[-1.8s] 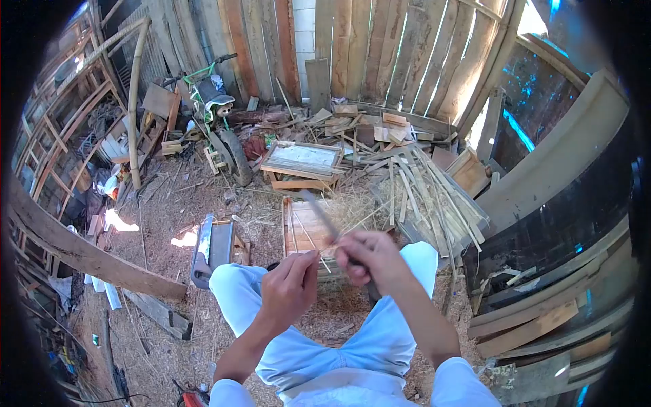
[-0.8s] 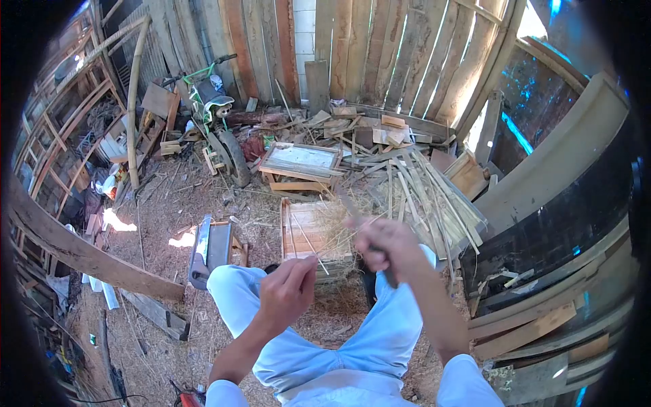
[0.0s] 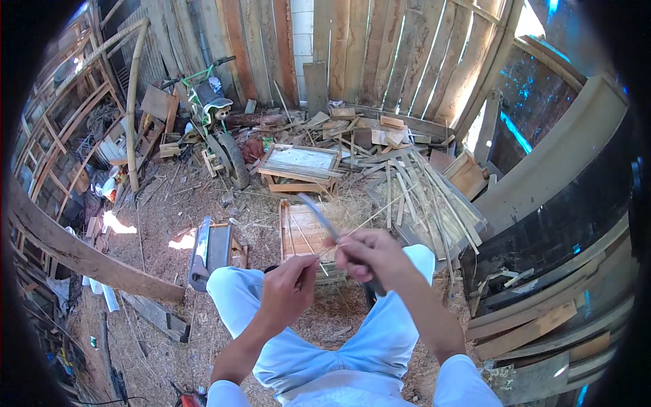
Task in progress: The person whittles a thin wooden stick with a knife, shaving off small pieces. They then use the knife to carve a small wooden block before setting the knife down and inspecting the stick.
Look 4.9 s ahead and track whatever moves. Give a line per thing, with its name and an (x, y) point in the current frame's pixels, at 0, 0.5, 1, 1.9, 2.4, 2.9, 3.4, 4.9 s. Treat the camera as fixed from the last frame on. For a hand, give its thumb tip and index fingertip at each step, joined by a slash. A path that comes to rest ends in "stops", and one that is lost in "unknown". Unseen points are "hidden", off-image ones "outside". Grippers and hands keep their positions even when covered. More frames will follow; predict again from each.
steel knife with dark handle: (340, 240) (392, 215) (390, 212) (402, 206) (330, 241) (357, 226) (371, 217) (335, 250)
thin whittled bamboo stick: (360, 225) (346, 226) (332, 203) (348, 229) (361, 213) (357, 220) (345, 213) (363, 220)
left hand: (315, 261)/(315, 257) (301, 262)/(300, 258) (292, 248)/(290, 245) (298, 268)/(297, 265) (317, 252)/(316, 251) (313, 261)/(311, 261) (300, 255)/(300, 255) (321, 262)/(321, 259)
right hand: (343, 239)/(331, 246) (391, 198)/(377, 200) (390, 203)/(376, 200) (400, 187)/(389, 192) (334, 242)/(319, 242) (362, 221)/(350, 226) (377, 218)/(366, 216) (338, 244)/(338, 263)

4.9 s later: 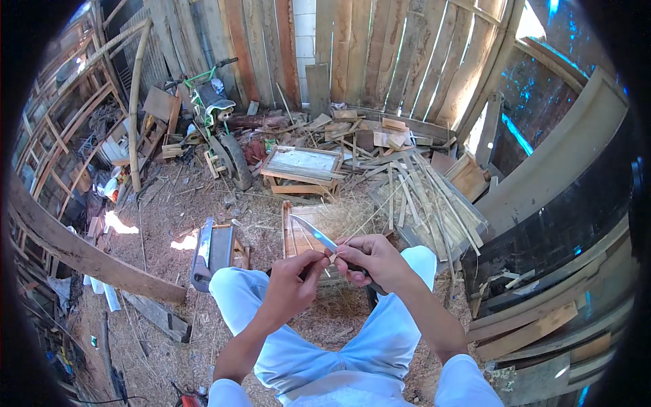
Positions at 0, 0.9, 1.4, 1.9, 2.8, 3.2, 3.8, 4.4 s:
steel knife with dark handle: (338, 250) (345, 233) (359, 232) (350, 232) (350, 199) (345, 159) (343, 150) (331, 212)
thin whittled bamboo stick: (366, 221) (272, 176) (250, 192) (244, 199) (306, 176) (302, 162) (301, 167) hidden
left hand: (324, 262)/(325, 259) (305, 205)/(306, 203) (232, 180)/(233, 177) (211, 180)/(208, 175) (328, 193)/(320, 188) (325, 164)/(327, 155) (329, 161)/(328, 156) (302, 226)/(298, 228)
right hand: (341, 245)/(341, 263) (329, 230)/(330, 233) (348, 238)/(348, 239) (342, 236)/(344, 241) (340, 200)/(344, 207) (341, 163)/(345, 166) (342, 155)/(346, 158) (324, 214)/(329, 214)

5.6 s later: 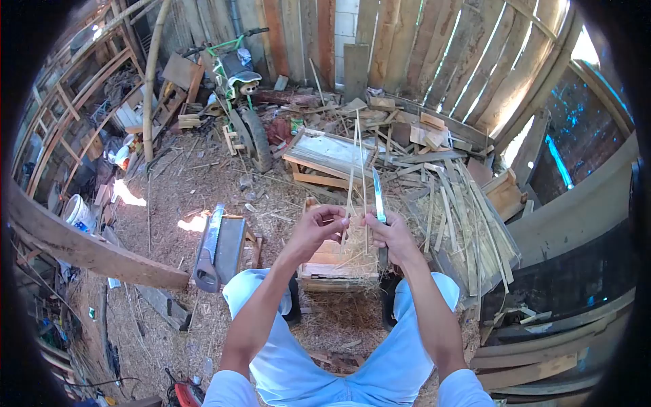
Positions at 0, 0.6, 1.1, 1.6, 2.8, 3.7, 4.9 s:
steel knife with dark handle: (381, 214) (371, 212) (368, 216) (376, 201) (374, 220) (367, 199) (390, 198)
wider flat bamboo strip: (348, 203) (338, 216) (329, 252) (326, 256) (326, 256) (342, 208) (362, 229)
narrow bamboo strip: (362, 178) (355, 190) (355, 199) (337, 200) (352, 229) (362, 236) (362, 236)
left hand: (346, 221)/(346, 216) (343, 230)/(341, 230) (342, 221)/(337, 222) (337, 197)/(345, 199) (349, 216)/(352, 220) (344, 220)/(345, 217) (359, 253)/(357, 250)
right hand: (368, 213)/(364, 216) (359, 214)/(360, 214) (354, 218)/(356, 217) (361, 205)/(362, 205) (364, 215)/(364, 226) (358, 203)/(357, 204) (373, 200)/(368, 192)

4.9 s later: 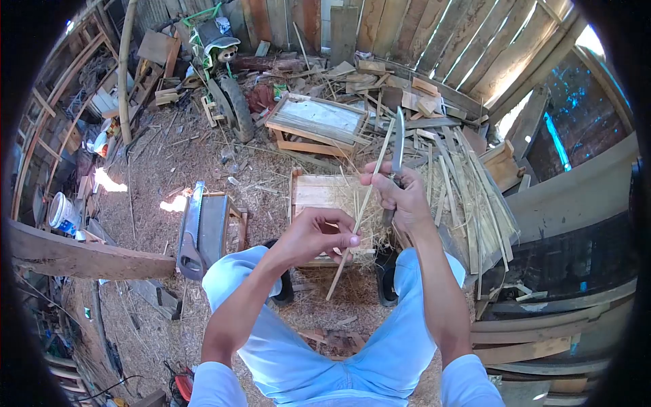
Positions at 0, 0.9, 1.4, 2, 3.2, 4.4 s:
steel knife with dark handle: (395, 171) (422, 179) (424, 180) (430, 180) hidden (380, 188)
wider flat bamboo strip: (362, 209) (385, 220) (388, 219) (391, 216) (327, 190) (356, 205)
left hand: (360, 238)/(357, 232) (371, 271)/(363, 256) (366, 273)/(364, 259) (367, 255)/(367, 255) (327, 183)/(339, 182) (359, 215)/(359, 204)
right hand: (376, 174)/(368, 164) (400, 193)/(391, 178) (399, 198)/(396, 182) (403, 203)/(399, 190) (380, 179)/(375, 169) (368, 191)/(360, 181)

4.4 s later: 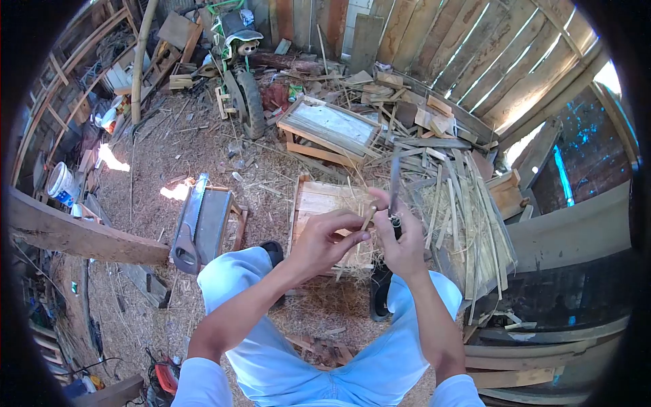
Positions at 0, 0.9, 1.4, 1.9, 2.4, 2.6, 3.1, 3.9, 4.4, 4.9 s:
steel knife with dark handle: (393, 209) (366, 220) (381, 211) (396, 210) (398, 209) (398, 210) (393, 210) (380, 212) (375, 213) (374, 213)
wider flat bamboo strip: (366, 223) (351, 221) (360, 221) (359, 234) (364, 230) (365, 228) (364, 225) (361, 213) stops
left hand: (367, 234)/(369, 222) (355, 223)/(358, 214) (357, 225)/(360, 218) (365, 237)/(366, 230) (365, 232)/(368, 228) (365, 233)/(368, 223) (353, 231)/(366, 218) (357, 219)/(358, 209) (356, 218)/(358, 209) (352, 221)/(360, 208)
right hand: (380, 211)/(373, 199) (371, 229)/(363, 210) (379, 221)/(371, 212) (382, 215)/(379, 212) (382, 215)/(381, 214) (379, 217)/(382, 215) (371, 219)/(377, 215) (377, 218)/(369, 206) stops

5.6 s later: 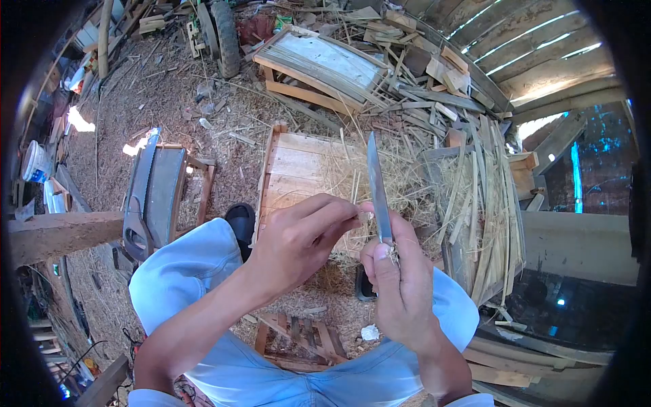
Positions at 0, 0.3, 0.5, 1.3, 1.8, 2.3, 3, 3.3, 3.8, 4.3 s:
wider flat bamboo strip: (363, 217) (362, 218) (362, 218) (361, 217) (364, 215) (366, 216) (370, 224) (375, 229) (375, 216) (372, 214)
left hand: (353, 221)/(362, 205) (351, 223)/(357, 209) (353, 223)/(361, 207) (343, 225)/(358, 210) (354, 225)/(364, 208) (351, 227)/(361, 211) (342, 238)/(369, 210) (349, 243)/(372, 214) (356, 231)/(377, 200) (356, 223)/(363, 206)
right hand: (384, 243)/(376, 202) (381, 241)/(370, 205) (383, 239)/(372, 205) (379, 241)/(376, 204) (374, 245)/(380, 200) (372, 246)/(378, 198) (372, 241)/(380, 210) (372, 237)/(383, 217) (382, 231)/(386, 207) (379, 236)/(384, 206)

